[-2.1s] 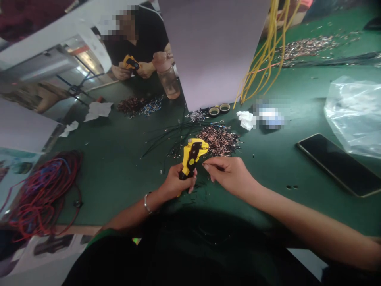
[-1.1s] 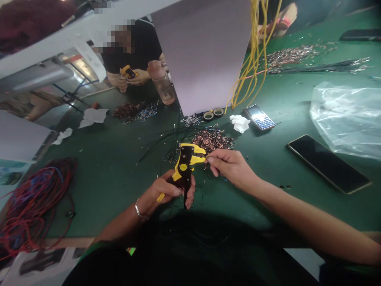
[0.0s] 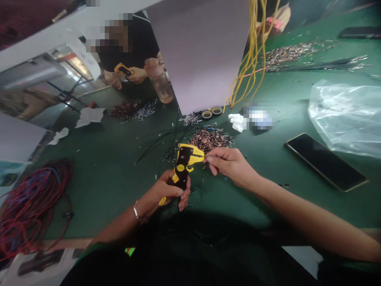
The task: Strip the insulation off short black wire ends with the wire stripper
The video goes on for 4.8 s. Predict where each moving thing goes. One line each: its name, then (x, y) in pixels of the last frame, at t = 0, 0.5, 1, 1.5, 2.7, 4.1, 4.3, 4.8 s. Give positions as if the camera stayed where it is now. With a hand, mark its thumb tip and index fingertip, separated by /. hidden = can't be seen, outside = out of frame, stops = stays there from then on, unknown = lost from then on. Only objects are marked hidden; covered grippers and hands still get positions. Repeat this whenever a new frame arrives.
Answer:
yellow and black wire stripper: (182, 166) (181, 164) (171, 153) (177, 157) (178, 155) (186, 164) stops
short black wire: (205, 158) (205, 158) (198, 168) (193, 183) (208, 155) (199, 165) stops
left hand: (185, 194)/(189, 189) (185, 193)/(186, 186) (181, 179)/(182, 166) (188, 181)/(186, 172) (168, 193)/(192, 163) (189, 193)/(196, 177) (190, 191)/(194, 176) (195, 187)/(191, 178)
right hand: (207, 159)/(206, 165) (207, 159)/(206, 164) (201, 169)/(199, 173) (196, 182)/(196, 189) (214, 155)/(208, 159) (207, 170)/(201, 177) (206, 171)/(199, 175) (205, 172)/(197, 174)

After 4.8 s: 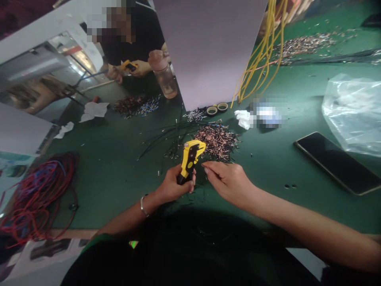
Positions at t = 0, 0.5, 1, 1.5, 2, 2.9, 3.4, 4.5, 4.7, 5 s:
yellow and black wire stripper: (190, 160) (190, 159) (195, 161) (195, 163) (195, 162) (188, 160) (190, 161) (184, 152) (182, 153) (184, 156)
short black wire: (201, 165) (200, 166) hidden hidden hidden (202, 164) (202, 163) (208, 152) (209, 146) (209, 149)
left hand: (197, 185)/(194, 175) (195, 180)/(190, 175) (197, 183)/(194, 169) (196, 187)/(196, 168) (201, 203)/(205, 172) (192, 192)/(198, 171) (197, 188)/(196, 175) (176, 182)/(194, 168) (171, 187)/(194, 172) (172, 190)/(197, 175)
right hand: (208, 169)/(200, 171) (206, 171)/(198, 171) (192, 178)/(197, 176) (187, 178)/(199, 180) (191, 176)/(204, 177) (208, 166)/(206, 182) (208, 167)/(206, 178) (211, 152)/(207, 157) (214, 147)/(210, 150) (212, 150)/(208, 155)

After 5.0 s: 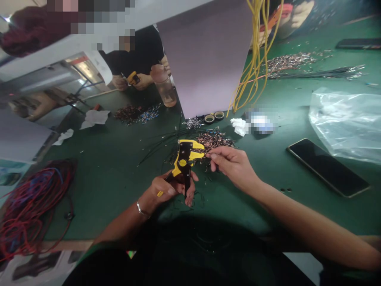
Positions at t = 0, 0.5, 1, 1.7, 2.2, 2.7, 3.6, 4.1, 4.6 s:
yellow and black wire stripper: (185, 161) (185, 162) (186, 163) (185, 162) (184, 160) (184, 158) (189, 160) (209, 158) (223, 158)
short black wire: (208, 154) (207, 156) (207, 155) (206, 155) (206, 156) (207, 155) (210, 163) hidden hidden
left hand: (174, 195)/(197, 180) (174, 195)/(197, 182) (178, 195)/(193, 186) (185, 193)/(190, 187) (186, 189)/(189, 183) (181, 189)/(195, 174) (196, 199)/(201, 176) (217, 190)/(218, 172) (233, 195)/(225, 163)
right hand: (211, 156)/(208, 160) (210, 157)/(206, 160) (209, 158)/(206, 161) (209, 157)/(207, 159) (207, 157)/(206, 160) (209, 155)/(208, 158) (214, 165)/(212, 163) (202, 175)/(203, 171) (216, 172)/(213, 165)

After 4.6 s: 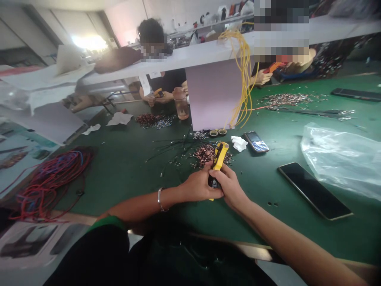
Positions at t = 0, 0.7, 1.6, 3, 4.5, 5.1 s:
yellow and black wire stripper: (218, 162) (231, 166) (235, 167) (235, 169) (225, 169) (219, 166)
short black wire: hidden hidden (213, 178) (219, 168) (191, 167) (186, 157)
left hand: (222, 194)/(220, 168) (222, 199)/(222, 170) (211, 184)/(215, 179) (224, 175)/(224, 171) (189, 170)/(191, 168) (183, 159)/(186, 160)
right hand: (210, 171)/(209, 167) (222, 178)/(222, 174) (225, 178)/(222, 170) (225, 181)/(220, 168) (215, 184)/(211, 172) (213, 185)/(206, 171)

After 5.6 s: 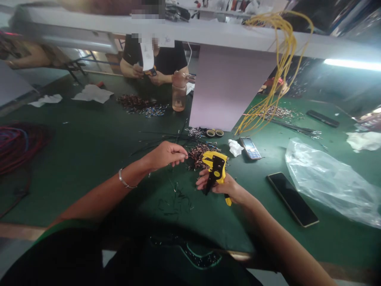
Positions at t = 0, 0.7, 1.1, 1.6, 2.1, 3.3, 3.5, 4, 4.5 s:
yellow and black wire stripper: (217, 171) (218, 175) (218, 173) (217, 173) (216, 173) (212, 172) (211, 171) (208, 167) (209, 166)
right hand: (212, 192)/(202, 175) (215, 197)/(204, 183) (214, 194)/(204, 182) (206, 190)/(203, 183) (203, 188)/(203, 184) (196, 184)/(202, 185) (196, 182)/(202, 183) (196, 177)/(202, 179) (197, 177)/(203, 179)

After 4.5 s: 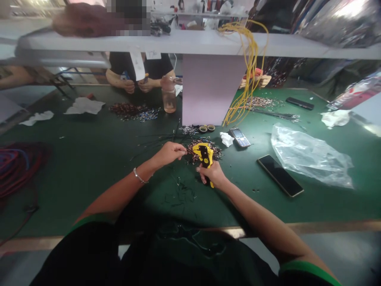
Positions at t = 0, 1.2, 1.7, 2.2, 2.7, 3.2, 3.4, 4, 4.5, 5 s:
yellow and black wire stripper: (205, 158) (214, 159) (214, 159) (213, 159) (213, 158) (214, 158) (214, 158) (218, 157) (212, 158) (210, 162)
short black wire: (186, 152) (165, 157) (163, 153) (157, 139) hidden hidden hidden hidden hidden hidden
short black wire: hidden hidden hidden hidden hidden hidden (175, 138) (173, 136) (180, 148) (180, 151)
left hand: (186, 153)/(187, 155) (162, 157)/(162, 155) (160, 153)/(159, 154) (151, 145)/(152, 145) (158, 138)/(159, 135) (178, 146)/(174, 134) (171, 143)/(174, 137) (172, 136)/(172, 137) (178, 149)/(181, 151) (176, 152)/(180, 152)
right hand: (196, 169)/(201, 170) (206, 174)/(204, 170) (206, 173)/(203, 169) (206, 173)/(203, 170) (206, 173)/(204, 169) (206, 173)/(203, 169) (206, 173)/(203, 169) (208, 171)/(207, 165) (207, 176)/(203, 165) (205, 176)/(202, 169)

